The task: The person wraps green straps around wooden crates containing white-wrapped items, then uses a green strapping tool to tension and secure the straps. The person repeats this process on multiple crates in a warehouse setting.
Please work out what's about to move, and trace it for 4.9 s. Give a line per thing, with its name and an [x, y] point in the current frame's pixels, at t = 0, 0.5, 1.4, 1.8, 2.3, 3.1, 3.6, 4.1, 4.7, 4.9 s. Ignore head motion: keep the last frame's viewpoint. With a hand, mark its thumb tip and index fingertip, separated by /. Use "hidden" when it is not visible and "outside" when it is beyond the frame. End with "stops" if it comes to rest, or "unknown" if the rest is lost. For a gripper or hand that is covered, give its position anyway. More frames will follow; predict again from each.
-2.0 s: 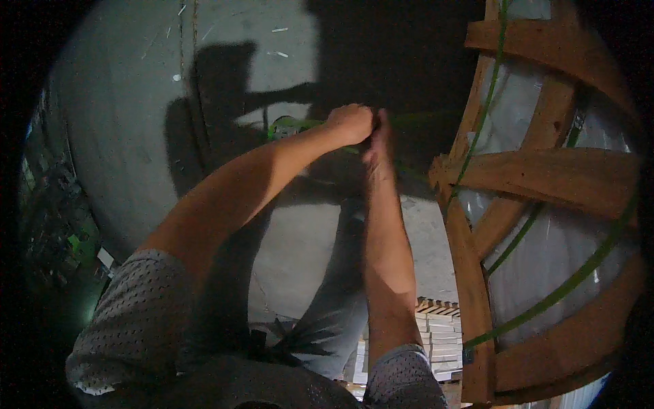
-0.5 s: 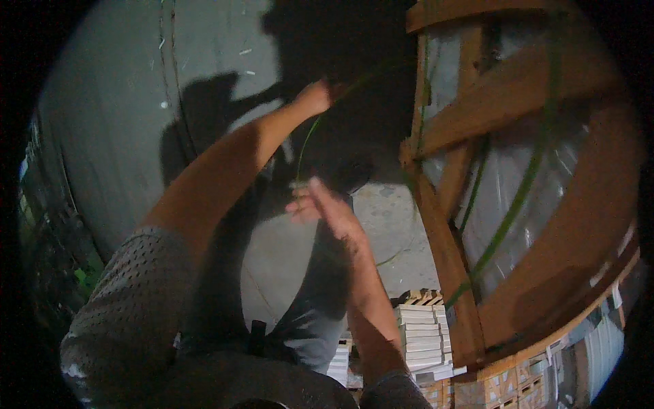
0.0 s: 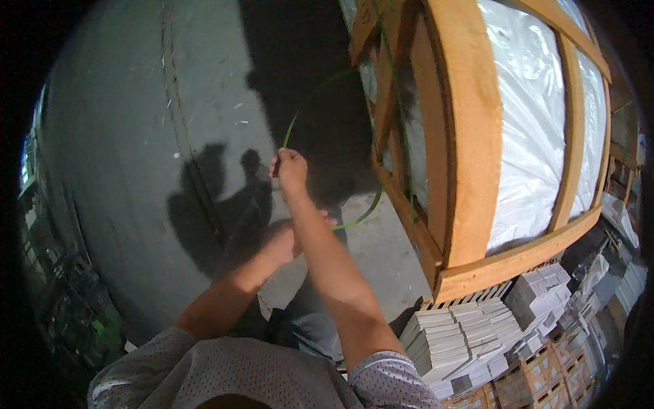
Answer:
green plastic strap: [287, 138] [292, 212] [455, 277] [523, 249] [575, 273] [607, 245] [601, 229] [614, 187] [604, 183] [604, 183]
left hand: [308, 223]/[321, 217] [277, 159]/[278, 165] [339, 130]/[338, 132] [362, 104]/[366, 116] [517, 272]/[510, 275] [604, 229]/[599, 231] [599, 216]/[593, 211] [608, 171]/[603, 165] [546, 195]/[544, 200] [519, 195]/[516, 193]
right hand: [282, 149]/[275, 151] [348, 246]/[351, 247] [526, 325]/[531, 322] [562, 303]/[563, 300] [570, 274]/[568, 276] [573, 251]/[581, 243] [577, 255]/[574, 250] [592, 226]/[588, 224] [583, 194]/[579, 194] [575, 180]/[571, 182]

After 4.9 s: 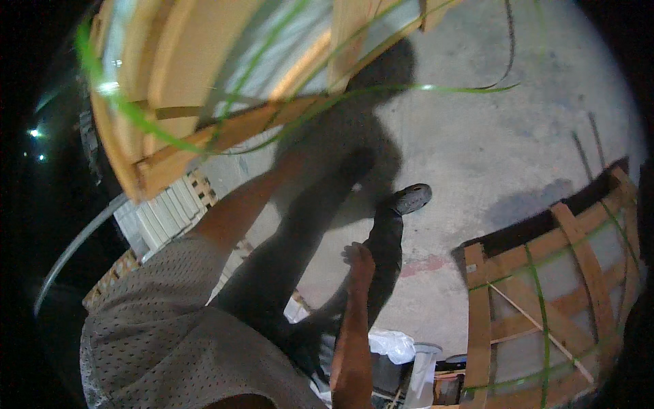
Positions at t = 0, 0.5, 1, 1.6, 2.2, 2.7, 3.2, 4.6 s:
green plastic strap: [128, 107] [297, 127] hidden hidden hidden hidden hidden hidden
left hand: [298, 166]/[299, 159] [325, 133]/[322, 128] [368, 163]/[365, 162] [397, 227]/[385, 222] [385, 227]/[380, 198] [162, 20]/[155, 27] unknown
right hand: [355, 247]/[351, 244] [377, 233]/[364, 237] [361, 259]/[360, 252] [322, 347]/[323, 326] [266, 321]/[258, 293] [456, 231]/[468, 193] [474, 231]/[480, 212] [351, 45]/[377, 50]

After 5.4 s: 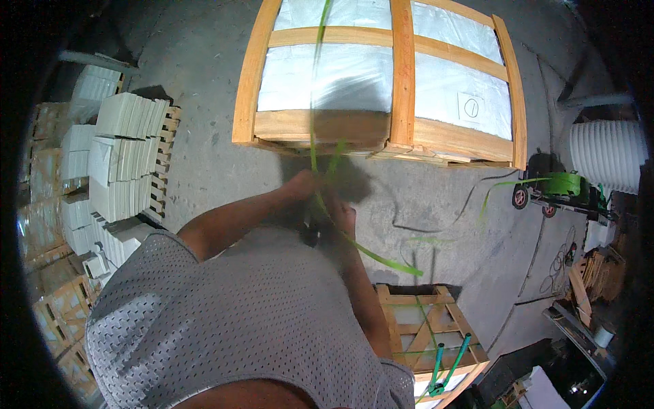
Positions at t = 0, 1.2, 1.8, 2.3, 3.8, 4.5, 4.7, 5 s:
green plastic strap: [313, 107] [322, 68] [326, 75] [330, 74] [340, 71] [317, 55] [319, 57] [311, 49]
left hand: [325, 183]/[326, 185] [320, 156]/[327, 160] [305, 153]/[310, 159] [307, 144]/[312, 140] [334, 130]/[330, 138] [315, 113]/[311, 121] [317, 110]/[313, 119] [312, 103]/[311, 111]
right hand: [332, 199]/[328, 202] [344, 142]/[334, 144] [341, 138]/[341, 138] [335, 297]/[332, 292] [419, 326]/[416, 323] [508, 292]/[502, 291] [543, 265]/[538, 264] [565, 237]/[561, 234]

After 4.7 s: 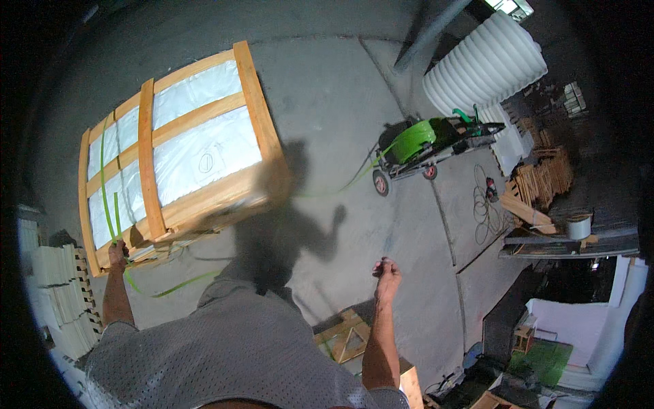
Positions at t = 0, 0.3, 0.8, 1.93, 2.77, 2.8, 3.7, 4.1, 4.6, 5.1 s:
green plastic strap: [105, 199] [105, 191] [107, 194] [127, 185] [113, 192] [114, 190] [111, 193] [112, 194] [108, 204] [98, 210]
green strap tensioner tool: [466, 118] [466, 118] [466, 118] [450, 114] [325, 118] [313, 119] [147, 166] stops
left hand: [120, 237]/[122, 244] [121, 231]/[123, 237] [121, 228]/[123, 236] [142, 217]/[144, 225] [128, 239]/[130, 245] [130, 238]/[131, 245] [126, 255]/[130, 263] [132, 253]/[135, 260] [127, 252]/[131, 252] [115, 254]/[121, 258]
right hand: [388, 260]/[382, 262] [408, 210]/[402, 209] [453, 133]/[451, 137] [436, 99]/[437, 94] [359, 84]/[358, 77] [348, 83]/[346, 76] [142, 162]/[140, 154] [141, 194]/[138, 179] [177, 275]/[181, 265] [156, 293]/[161, 292]

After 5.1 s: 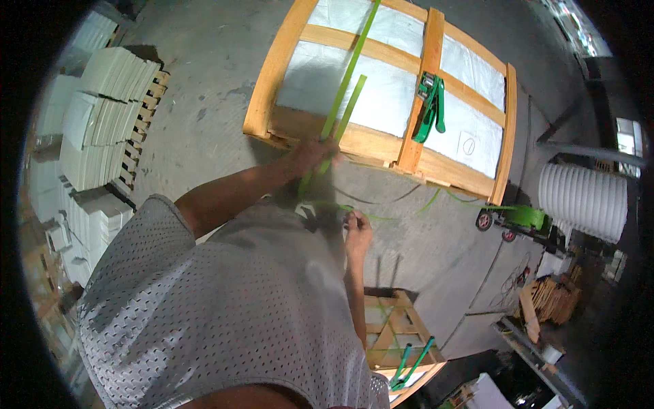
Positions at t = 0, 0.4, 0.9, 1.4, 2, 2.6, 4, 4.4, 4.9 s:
green plastic strap: [345, 82] [341, 78] [346, 74] [355, 80] [362, 68] [356, 72] [349, 85] stops
green strap tensioner tool: [430, 103] [430, 103] [430, 103] [430, 103] [429, 98] [425, 107] [368, 156] stops
left hand: [335, 145]/[335, 153] [329, 139]/[330, 150] [335, 141]/[338, 148] [344, 157]/[343, 166] [341, 162]/[340, 174] [338, 155]/[336, 167] [337, 152]/[330, 158] [336, 155]/[332, 162] [337, 161]/[329, 167]
right hand: [352, 216]/[351, 214] [337, 218]/[336, 217] [349, 139]/[339, 148] [368, 127]/[369, 122] [426, 105]/[423, 118] [414, 127]/[411, 129] [363, 196]/[367, 201] [364, 198]/[367, 203] [367, 194]/[370, 200]

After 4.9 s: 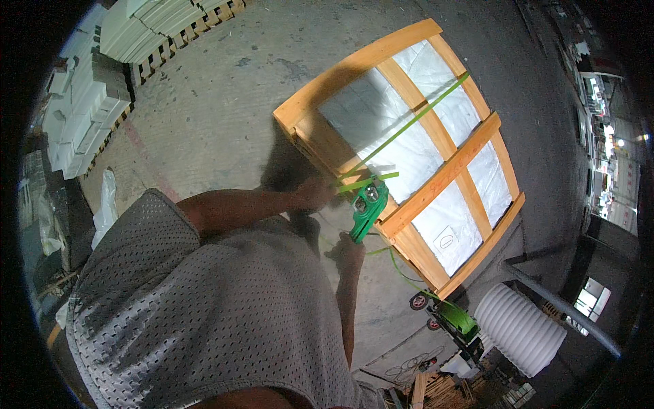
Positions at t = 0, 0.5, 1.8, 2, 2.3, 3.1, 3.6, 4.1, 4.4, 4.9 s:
green plastic strap: [393, 138] [395, 138] [378, 136] [387, 137] [389, 138] [406, 132] [391, 130] [365, 133] [366, 133] [367, 127]
green strap tensioner tool: [368, 206] [366, 201] [362, 180] [364, 179] [360, 184] [371, 176] [363, 179] [366, 183] [366, 182] [369, 175]
left hand: [337, 192]/[326, 191] [339, 194]/[331, 196] [325, 191]/[315, 193] [326, 202]/[315, 202] [326, 199]/[314, 208] [383, 155]/[379, 166] [356, 159]/[355, 165] [328, 171]/[327, 166] [328, 177]/[326, 169] [329, 162]/[330, 157]
right hand: [344, 234]/[344, 241] [338, 230]/[339, 237] [337, 200]/[336, 204] [341, 194]/[336, 198] [346, 192]/[346, 195] [352, 187]/[339, 189] [355, 186]/[358, 194] [362, 183]/[361, 198] [362, 179]/[359, 193] [365, 173]/[363, 183]

